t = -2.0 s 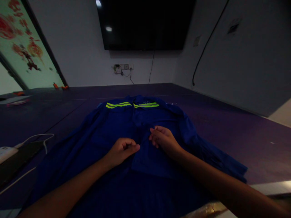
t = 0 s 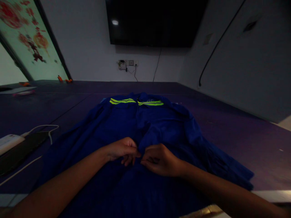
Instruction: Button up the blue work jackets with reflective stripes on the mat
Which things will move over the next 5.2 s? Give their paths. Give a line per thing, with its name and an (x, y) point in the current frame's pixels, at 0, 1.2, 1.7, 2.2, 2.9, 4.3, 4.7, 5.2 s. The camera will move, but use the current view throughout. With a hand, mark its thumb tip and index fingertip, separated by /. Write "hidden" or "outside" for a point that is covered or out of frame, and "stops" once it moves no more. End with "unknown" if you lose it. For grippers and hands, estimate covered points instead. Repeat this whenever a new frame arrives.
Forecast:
blue work jacket with reflective stripes: (141, 145) (141, 145) (141, 145) (141, 145) (139, 140) (139, 133) stops
left hand: (142, 157)/(135, 162) (142, 154)/(138, 160) (139, 179)/(145, 180) (140, 139)/(140, 145) (136, 119)/(137, 114) (134, 105)/(136, 105) (133, 103)/(134, 102) (135, 104)/(136, 103)
right hand: (142, 164)/(149, 168) (144, 163)/(139, 150) (165, 145)/(169, 158) (156, 127)/(152, 125) (141, 114)/(142, 111) (140, 105)/(138, 105) (144, 102)/(142, 104) (139, 104)/(138, 106)

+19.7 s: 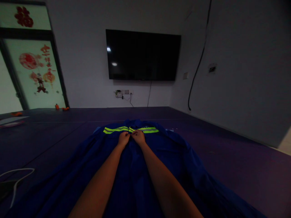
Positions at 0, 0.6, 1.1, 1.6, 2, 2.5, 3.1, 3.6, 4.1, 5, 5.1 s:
left hand: (129, 135)/(130, 137) (130, 134)/(131, 137) (130, 134)/(131, 137) (130, 134)/(131, 137) (130, 133)/(131, 137) (130, 133)/(131, 137) (130, 134)/(131, 137) (130, 133)/(131, 137) (131, 132)/(131, 136) (132, 133)/(132, 131) (132, 133)/(132, 131)

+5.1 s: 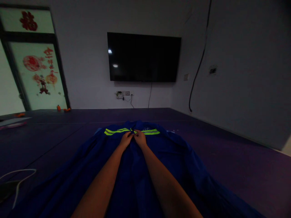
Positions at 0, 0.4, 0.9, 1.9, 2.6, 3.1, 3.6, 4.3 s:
left hand: (133, 135)/(133, 133) (131, 136)/(134, 135) (129, 144)/(132, 144) (128, 149)/(132, 149) (130, 147)/(132, 146) (129, 146)/(132, 145) stops
right hand: (134, 135)/(133, 131) (134, 140)/(131, 132) (135, 144)/(130, 138) (130, 147)/(134, 151) (135, 144)/(134, 147) (135, 144)/(133, 146) (134, 141)/(132, 142) (130, 144)/(132, 147)

